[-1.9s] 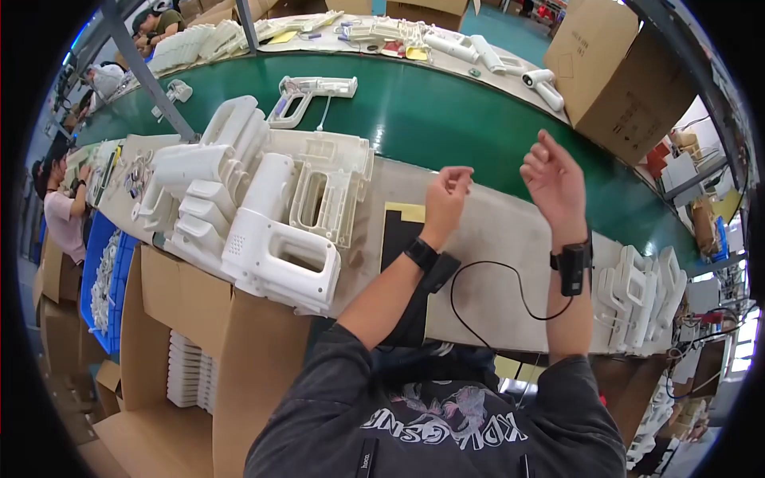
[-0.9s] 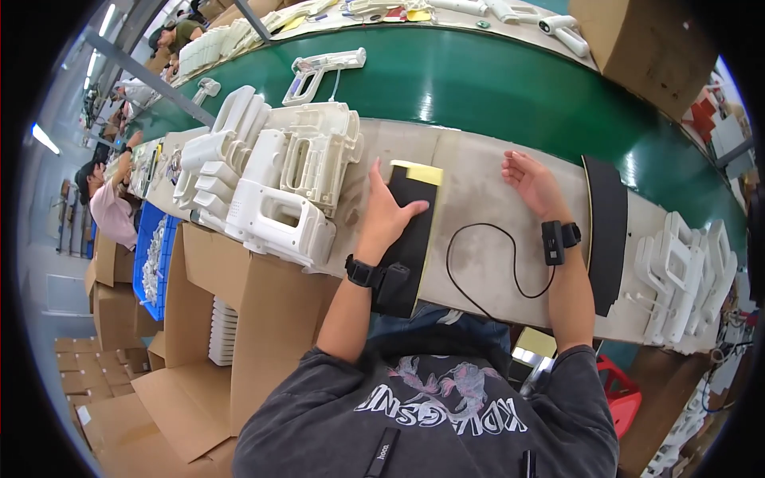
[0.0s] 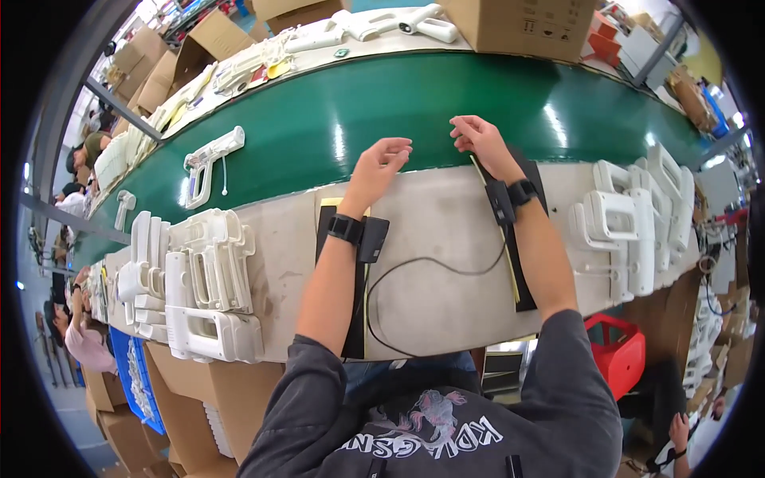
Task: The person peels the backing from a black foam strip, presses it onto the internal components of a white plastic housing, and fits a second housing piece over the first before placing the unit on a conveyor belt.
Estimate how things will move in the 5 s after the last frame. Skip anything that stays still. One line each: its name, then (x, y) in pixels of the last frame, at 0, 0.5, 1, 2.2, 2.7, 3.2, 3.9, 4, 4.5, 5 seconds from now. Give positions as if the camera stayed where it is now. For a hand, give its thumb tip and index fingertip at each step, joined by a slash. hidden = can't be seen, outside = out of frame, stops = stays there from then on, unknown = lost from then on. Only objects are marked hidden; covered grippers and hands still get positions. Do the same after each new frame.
black foam sheet with notched yellow end: (354, 287) (354, 287) (354, 287) (354, 287) (354, 287) (345, 271) (297, 302) stops
black foam sheet with yellow backing: (516, 233) (516, 233) (516, 233) (516, 233) (516, 233) (525, 233) (561, 227) (573, 234) (602, 261) (608, 285)
black foam sheet with yellow backing: hidden hidden hidden hidden hidden hidden (509, 255) (509, 255) (510, 248) (540, 257)
black foam sheet with yellow backing: hidden hidden hidden hidden hidden hidden hidden hidden (534, 264) (516, 235)
left hand: (406, 153)/(408, 144) (409, 159)/(410, 155) (412, 151)/(413, 148) (435, 164)/(432, 166) (394, 209)/(374, 174) (359, 267)/(346, 232) (326, 295)/(312, 266) (335, 296)/(323, 266) (500, 273)/(483, 226) (522, 295)/(512, 243)
right hand: (457, 119)/(450, 125) (448, 149)/(447, 148) (464, 135)/(460, 130) (457, 143)/(458, 142) (483, 143)/(489, 127) (511, 215)/(538, 175) (560, 227)/(575, 190) (572, 224)/(585, 189) (638, 272)/(605, 250) (637, 295)/(603, 265)

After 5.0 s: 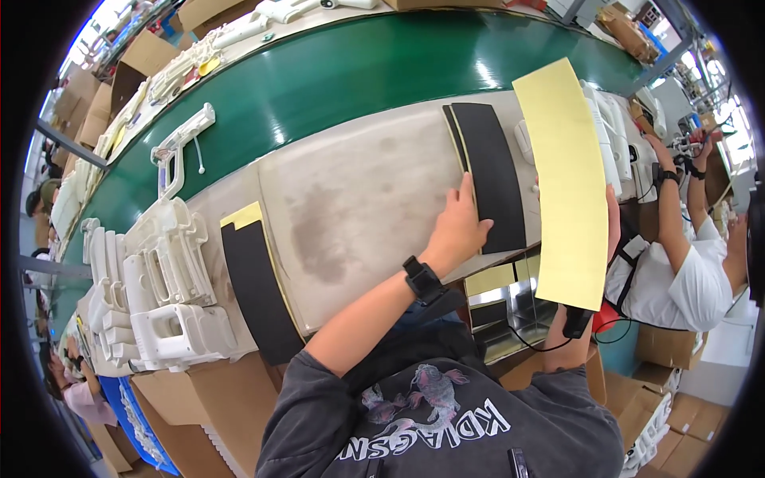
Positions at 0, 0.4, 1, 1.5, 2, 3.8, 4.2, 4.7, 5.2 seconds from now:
black foam sheet with notched yellow end: (258, 287) (258, 287) (262, 280) (257, 275) (231, 255) stops
black foam sheet with yellow backing: (570, 182) (436, 195) (451, 216) (433, 227) (427, 221) stops
white housing with motor and battery: (179, 141) (179, 141) (179, 141) (179, 141) (179, 141) (204, 119) (274, 139) (301, 182) (295, 182)
left hand: (485, 224)/(462, 174) (357, 231)/(361, 214) (291, 273)/(261, 244) (286, 269)/(256, 243) (289, 128)/(296, 118) (213, 145)/(176, 159) (279, 178)/(227, 180) (330, 231)/(265, 212) (238, 142)/(247, 139)
right hand: (604, 185)/(559, 165) (430, 216)/(447, 167) (436, 244)/(457, 198) (387, 165)/(392, 147) (470, 109)/(477, 100) (348, 97)/(342, 102) (382, 81)/(372, 81) (378, 80)/(368, 80) (421, 49)/(415, 45)

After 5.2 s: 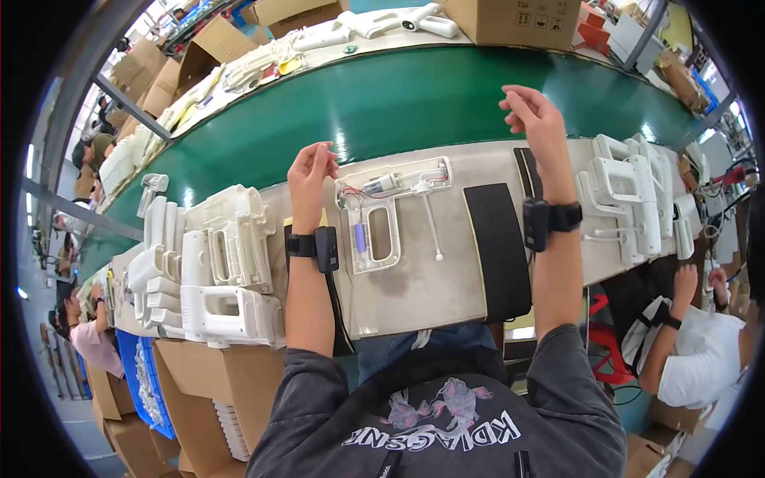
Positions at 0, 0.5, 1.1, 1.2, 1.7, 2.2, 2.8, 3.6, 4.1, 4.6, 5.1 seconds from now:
black foam sheet with yellow backing: (528, 179) (552, 215) (436, 148) (402, 168) (391, 233) (388, 243) (372, 239) (368, 250) (310, 238) (335, 235) (377, 231)
left hand: (327, 145)/(334, 143) (296, 153)/(320, 150) (333, 184)/(385, 176) (331, 209)/(398, 196) (362, 199)/(397, 173) (384, 228)/(396, 190) (370, 190)/(379, 178) (357, 209)/(371, 189) (274, 194)/(302, 195) (305, 187)/(321, 180) (366, 180)/(372, 172)
right hand: (511, 94)/(504, 88) (539, 192)/(573, 172) (458, 188)/(484, 90) (434, 208)/(465, 87) (384, 250)/(399, 192) (398, 164)/(384, 150) (389, 171)/(389, 163) (389, 184)/(380, 180) (389, 182)/(386, 174) (389, 185)/(384, 177) (374, 162)/(363, 150)

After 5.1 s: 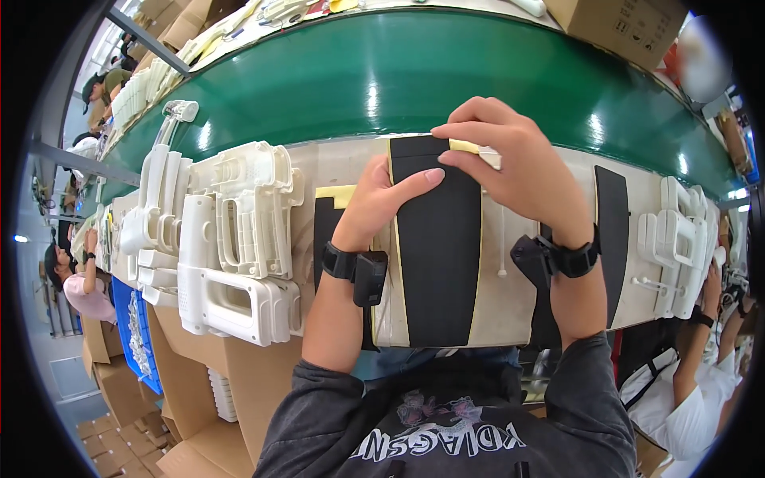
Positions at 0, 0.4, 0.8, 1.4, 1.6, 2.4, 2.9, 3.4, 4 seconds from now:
black foam sheet with yellow backing: (438, 239) (442, 245) (419, 251) (333, 261) (338, 261) (338, 257) (339, 255) (343, 253) (426, 220)
small black foam piece: hidden (434, 152) (454, 121) (420, 239) (419, 238) (421, 233) (419, 236) (422, 237) hidden
left hand: (435, 171)/(440, 158) (442, 184)/(445, 166) (394, 192)/(408, 161) (284, 161)/(307, 144) (288, 157)/(311, 142) (293, 155)/(322, 145) (292, 158)/(322, 151) (297, 156)/(322, 164) (381, 143)/(412, 123)
right hand: (455, 153)/(444, 133) (448, 152)/(441, 145) (461, 116)/(448, 127) (425, 234)/(418, 228) (430, 232)/(421, 228) (423, 222)/(417, 217) (422, 224)/(415, 220) (425, 222)/(420, 218) (475, 148)/(442, 101)

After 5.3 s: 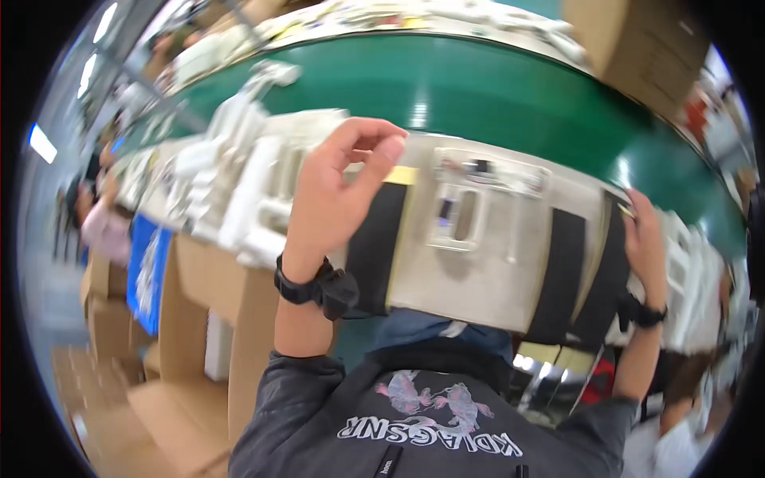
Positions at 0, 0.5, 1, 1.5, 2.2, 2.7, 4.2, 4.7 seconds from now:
white housing with motor and battery: (476, 189) (476, 189) (476, 189) (476, 189) (491, 190) (493, 191) (501, 193) (503, 194)
white plastic housing cover: (253, 209) (266, 207) (257, 188) (480, 176) (488, 177) (492, 177) (501, 182) (509, 185)
left hand: (397, 147)/(395, 135) (270, 192)/(230, 176) (257, 177)/(227, 150) (490, 182)/(510, 145) (493, 182)/(511, 153) (495, 182)/(514, 152) (493, 188)/(501, 164) (496, 198)/(518, 169)
right hand: (630, 216)/(629, 190) (602, 241)/(594, 212) (609, 256)/(603, 223) (537, 187)/(535, 139) (536, 191)/(533, 151) (538, 191)/(533, 154) (535, 194)/(525, 162) (532, 206)/(528, 181)

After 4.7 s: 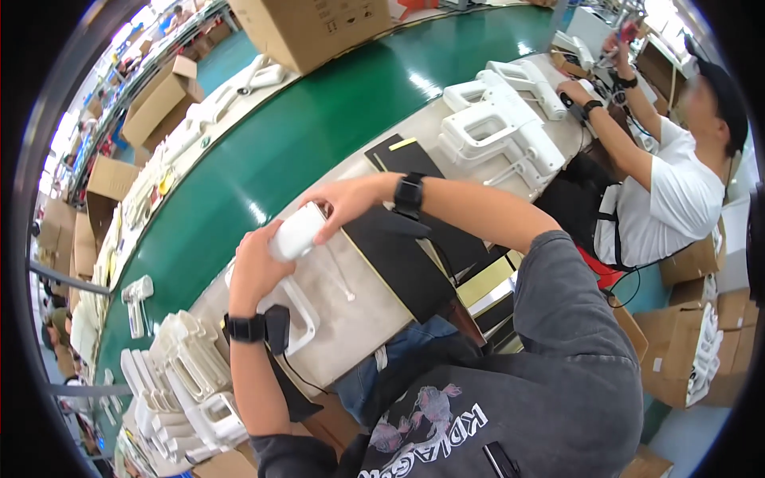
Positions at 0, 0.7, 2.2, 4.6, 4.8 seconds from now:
white housing with motor and battery: (293, 257) (519, 57) (507, 70) stops
white plastic housing cover: (287, 249) (525, 51) (509, 65) stops
left hand: (289, 266)/(284, 229) (233, 263)/(230, 250) (218, 251)/(223, 243) stops
right hand: (315, 242)/(304, 223) (549, 66)/(542, 76) (291, 167)/(289, 168) (265, 326)/(249, 314) (184, 262)/(174, 263)

